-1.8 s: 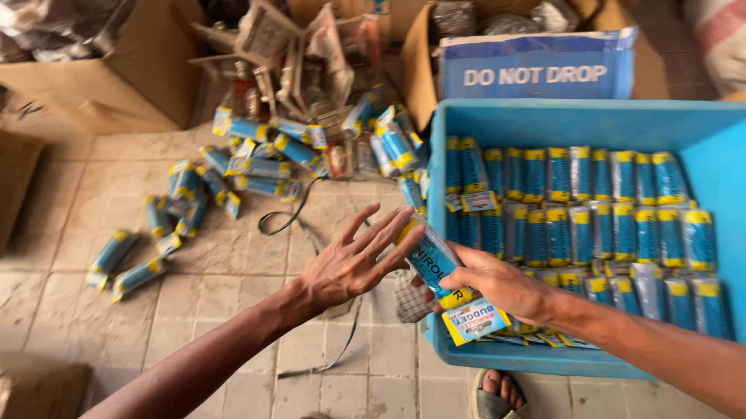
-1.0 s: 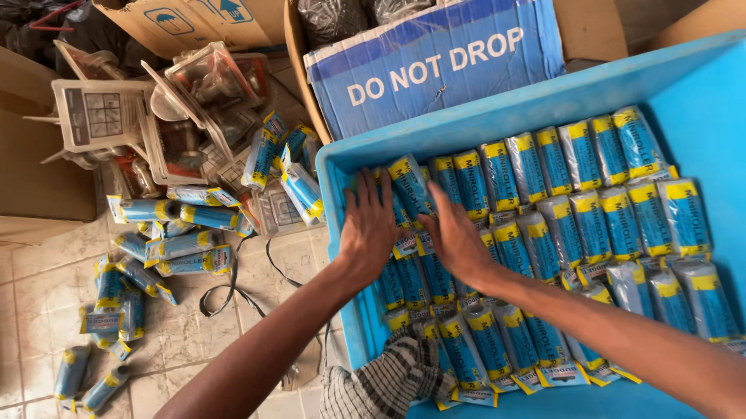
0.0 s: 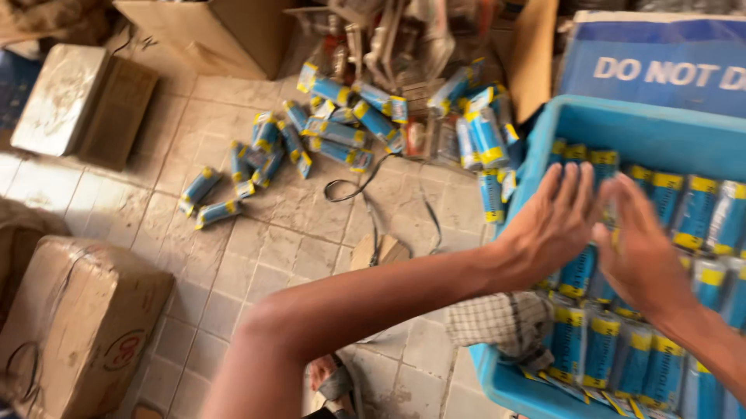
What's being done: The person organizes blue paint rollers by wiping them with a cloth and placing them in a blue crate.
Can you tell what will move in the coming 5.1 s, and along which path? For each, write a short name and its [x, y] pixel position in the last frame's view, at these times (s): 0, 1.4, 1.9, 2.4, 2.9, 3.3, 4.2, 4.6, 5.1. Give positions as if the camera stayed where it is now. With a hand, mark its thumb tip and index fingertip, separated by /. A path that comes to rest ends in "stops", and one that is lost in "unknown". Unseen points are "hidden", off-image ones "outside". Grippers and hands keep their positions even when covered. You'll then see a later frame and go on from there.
blue packaged mini roller: [338, 152] [348, 174] [411, 194] [438, 222] [413, 238] [413, 239] hidden hidden hidden
checkered cloth: [504, 326] [504, 326] [504, 326] [493, 301] [486, 254] [476, 260] [461, 250] stops
left hand: [592, 222]/[609, 181] [342, 187]/[347, 168] [380, 193]/[386, 172] [399, 209]/[412, 192] [394, 233]/[406, 219] [391, 232]/[404, 221] [401, 239]/[410, 227] [403, 235]/[411, 224] [408, 236]/[415, 224]
right hand: [601, 228]/[612, 182] [376, 189]/[365, 175] [466, 260]/[482, 201] [485, 305]/[499, 258] [507, 268]/[447, 247] [497, 280]/[446, 250] [469, 275]/[426, 245] [484, 266]/[433, 248] [488, 278]/[438, 252]

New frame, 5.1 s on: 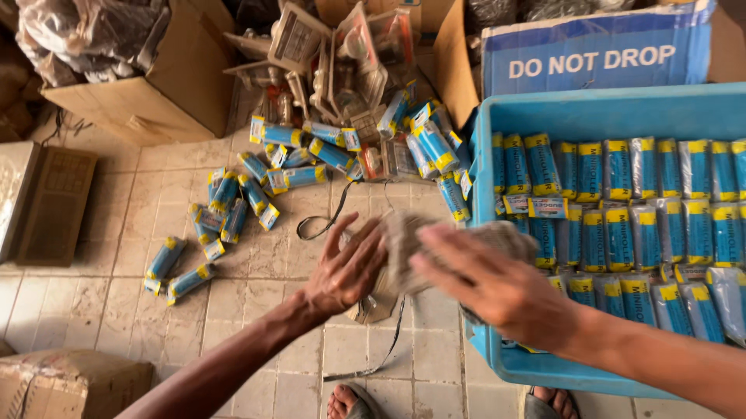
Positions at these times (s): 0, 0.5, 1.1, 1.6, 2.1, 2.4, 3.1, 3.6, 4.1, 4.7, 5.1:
blue packaged mini roller: hidden [394, 229] [423, 245] [416, 238] [408, 250] [406, 249] [401, 248] [376, 223] [406, 232] [537, 234] [577, 179]
checkered cloth: [443, 250] [497, 271] [496, 291] [509, 268] [461, 244] [441, 253] [473, 244] [540, 304] [497, 283] [495, 308] [495, 308]
left hand: [387, 255]/[391, 242] [353, 223]/[357, 213] [380, 249]/[399, 228] [376, 240]/[385, 221] [380, 245]/[379, 237] [386, 257]/[392, 250] [351, 248]/[373, 230] [332, 226]/[337, 213] [360, 231]/[369, 219] [490, 232]/[512, 193] [551, 155]/[574, 146]
right hand: [470, 272]/[420, 261] [511, 261]/[463, 255] [478, 248]/[466, 244] [494, 239]/[486, 208] [511, 249]/[457, 237] [466, 280]/[408, 267] [510, 254]/[472, 239] [580, 280]/[499, 266] [469, 348]/[449, 304] [541, 259]/[545, 215] [574, 199]/[585, 164]

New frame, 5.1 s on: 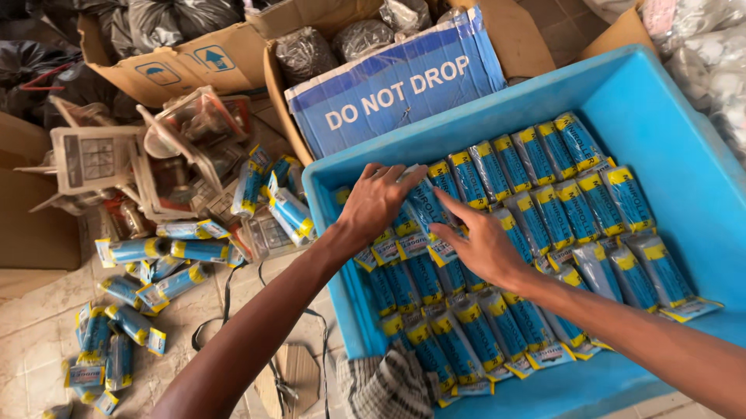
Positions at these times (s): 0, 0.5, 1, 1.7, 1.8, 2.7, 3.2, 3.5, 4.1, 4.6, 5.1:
blue packaged mini roller: [427, 209] [415, 201] [416, 191] [407, 194] stops
blue packaged mini roller: [291, 211] [291, 211] [291, 211] [291, 211] [291, 211] [304, 209] [218, 235] [223, 296] [271, 340] [272, 354] hidden
checkered cloth: [385, 388] [385, 388] [385, 388] [385, 388] [385, 388] [385, 388] [385, 388] [385, 388] [385, 388] outside [307, 356]
left hand: [406, 184]/[422, 169] [411, 238]/[406, 189] [415, 229]/[412, 187] [294, 296]/[299, 273] [290, 277]/[295, 257] [314, 223]/[316, 205] [264, 237]/[229, 207] [238, 281]/[207, 236] [255, 334]/[269, 304] [245, 350]/[248, 322] [262, 381]/[275, 365]
right hand: [430, 230]/[431, 189] [419, 224]/[417, 193] [413, 223]/[407, 188] [379, 285]/[368, 269] [372, 294]/[346, 283] [337, 238]/[346, 218] [236, 253]/[245, 220] [271, 308]/[222, 258] [325, 332]/[283, 314] outside [316, 375]/[262, 371]

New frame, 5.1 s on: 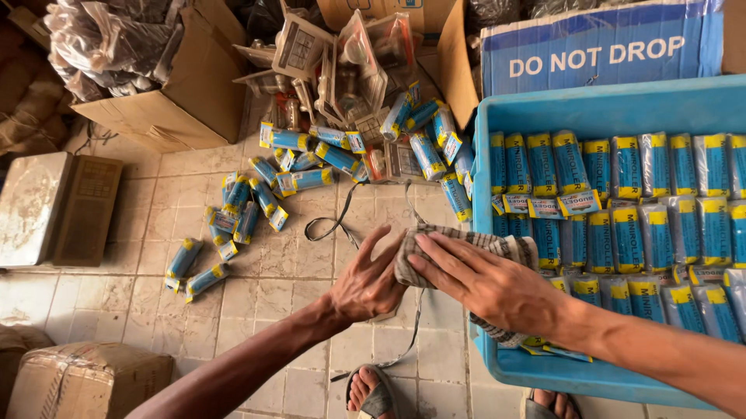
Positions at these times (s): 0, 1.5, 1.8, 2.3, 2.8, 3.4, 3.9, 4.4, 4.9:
blue packaged mini roller: hidden [404, 254] [405, 250] [411, 233] [430, 243] hidden hidden hidden [404, 242]
checkered cloth: [460, 258] [460, 256] [476, 246] [527, 267] [510, 299] [436, 257] [461, 260] [448, 269] [488, 322]
left hand: [399, 271]/[407, 265] [373, 253]/[397, 239] [378, 246]/[384, 233] [384, 229]/[387, 216] [398, 256]/[398, 226] [402, 273]/[403, 255] [392, 254]/[396, 240] [396, 283]/[410, 254] [370, 246]/[372, 230]
right hand: [457, 280]/[414, 258] [473, 295]/[439, 283] [503, 273]/[455, 266] [493, 275]/[489, 267] [495, 262]/[479, 246] [452, 292]/[405, 279] [468, 293]/[428, 282] [449, 314]/[411, 292] [481, 366]/[454, 333]

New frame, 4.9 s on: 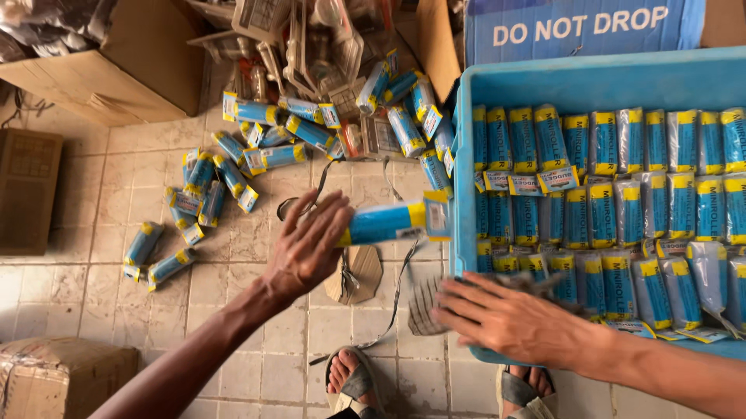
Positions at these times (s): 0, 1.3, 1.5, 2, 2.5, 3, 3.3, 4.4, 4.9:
blue packaged mini roller: [382, 222] [578, 151] [553, 149] [542, 146] [568, 130] stops
blue packaged mini roller: [277, 156] [277, 156] [277, 156] [277, 156] [277, 156] [277, 156] [277, 156] [305, 168] [374, 204]
left hand: [347, 227]/[349, 210] [560, 144]/[573, 107] [532, 186]/[551, 134] [511, 198]/[530, 152] [506, 193]/[520, 163] [301, 293]/[302, 294] [290, 223]/[295, 220] [302, 183]/[297, 156] [363, 201]/[386, 180]
right hand: [460, 344]/[434, 313] [565, 179]/[584, 139] [541, 180]/[558, 147] [526, 186]/[545, 143] [533, 174]/[525, 161] [382, 244]/[369, 231] [352, 209]/[343, 191] [336, 179]/[327, 157] [381, 221]/[375, 213]

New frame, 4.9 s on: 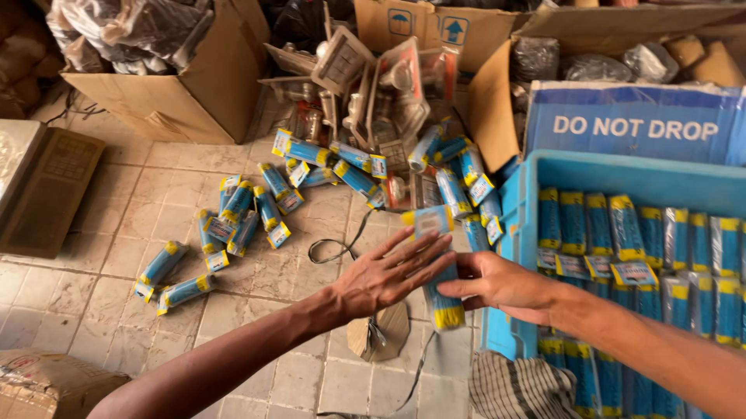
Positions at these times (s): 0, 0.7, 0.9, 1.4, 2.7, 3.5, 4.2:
blue packaged mini roller: [439, 277] [461, 291] [445, 289] [418, 262] hidden hidden [436, 285]
checkered cloth: [521, 388] [521, 388] [521, 388] [513, 369] [464, 288] [466, 290] [492, 287]
left hand: [424, 270]/[451, 252] [415, 300]/[438, 270] [403, 284]/[422, 260] [378, 262]/[394, 245] [403, 295]/[418, 273] [408, 295]/[418, 280] [390, 288]/[412, 275]
right hand: [432, 289]/[421, 277] [499, 284]/[485, 278] [489, 302]/[480, 296] [501, 395]/[491, 388] [484, 308]/[430, 291] [494, 311]/[432, 293] [529, 305]/[482, 288]

